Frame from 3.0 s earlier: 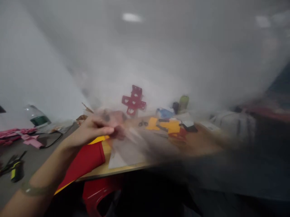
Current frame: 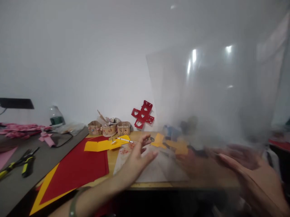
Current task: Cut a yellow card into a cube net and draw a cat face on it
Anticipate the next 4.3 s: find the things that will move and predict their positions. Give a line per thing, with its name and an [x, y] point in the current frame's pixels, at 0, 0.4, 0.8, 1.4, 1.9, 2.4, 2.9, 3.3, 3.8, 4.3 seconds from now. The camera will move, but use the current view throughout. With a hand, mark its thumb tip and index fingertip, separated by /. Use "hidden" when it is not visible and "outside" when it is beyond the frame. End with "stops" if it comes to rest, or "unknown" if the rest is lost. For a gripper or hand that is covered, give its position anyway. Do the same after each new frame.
large clear plastic sheet: [217, 102] [187, 91] [190, 111] [156, 162] [152, 164] [157, 155] [157, 148] [158, 145] [153, 126] [154, 79]
left hand: [154, 147]/[148, 134] [155, 114]/[155, 109] [155, 114]/[162, 108] [150, 174]/[153, 165] [139, 195]/[146, 174] [136, 163]/[140, 167] [138, 152]/[139, 156] [142, 144]/[147, 133] [144, 126]/[145, 123] [140, 104]/[139, 101]
right hand: [211, 148]/[221, 143] [191, 137]/[188, 130] [163, 146]/[162, 147] [170, 184]/[168, 159] [178, 197]/[162, 179] unknown

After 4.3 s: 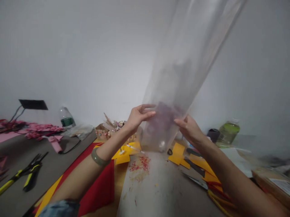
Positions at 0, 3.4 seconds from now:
large clear plastic sheet: [181, 72] [110, 86]
left hand: [157, 112]/[155, 106] [109, 124]/[100, 112]
right hand: [170, 118]/[169, 109] [110, 103]/[113, 100]

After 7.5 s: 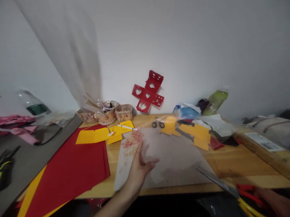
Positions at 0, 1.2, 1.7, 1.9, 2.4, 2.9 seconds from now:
small clear plastic sheet: [174, 151] [175, 158] [176, 157] [176, 157] [182, 143] [174, 105]
large red and yellow scissors: hidden hidden hidden hidden [203, 166] [203, 152]
left hand: [157, 163]/[144, 140] [160, 185]/[135, 152] [156, 175]/[140, 143] [157, 175]/[140, 144] [160, 154]/[146, 122] [144, 138]/[135, 109]

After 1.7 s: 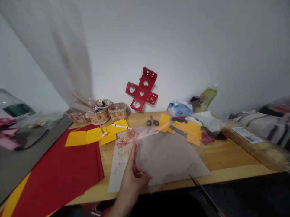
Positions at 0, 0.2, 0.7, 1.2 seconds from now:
small clear plastic sheet: [170, 154] [170, 154] [175, 140] [168, 103]
large red and yellow scissors: hidden hidden [195, 160] [195, 147]
left hand: [151, 173]/[134, 142] [152, 173]/[135, 142] [154, 152]/[139, 120] [138, 137]/[128, 107]

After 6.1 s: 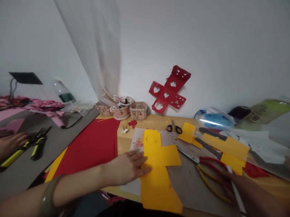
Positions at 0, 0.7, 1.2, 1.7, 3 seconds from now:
large red and yellow scissors: [205, 167] [210, 156] [214, 149] stops
yellow card cube net: [158, 169] [189, 176] [186, 172] [181, 161] [181, 156]
white pen: hidden hidden [214, 152] [189, 147] hidden
left hand: [141, 171]/[151, 169] [182, 198]/[182, 183] [180, 194]/[180, 178] [176, 174]/[173, 176] [177, 176]/[167, 180]

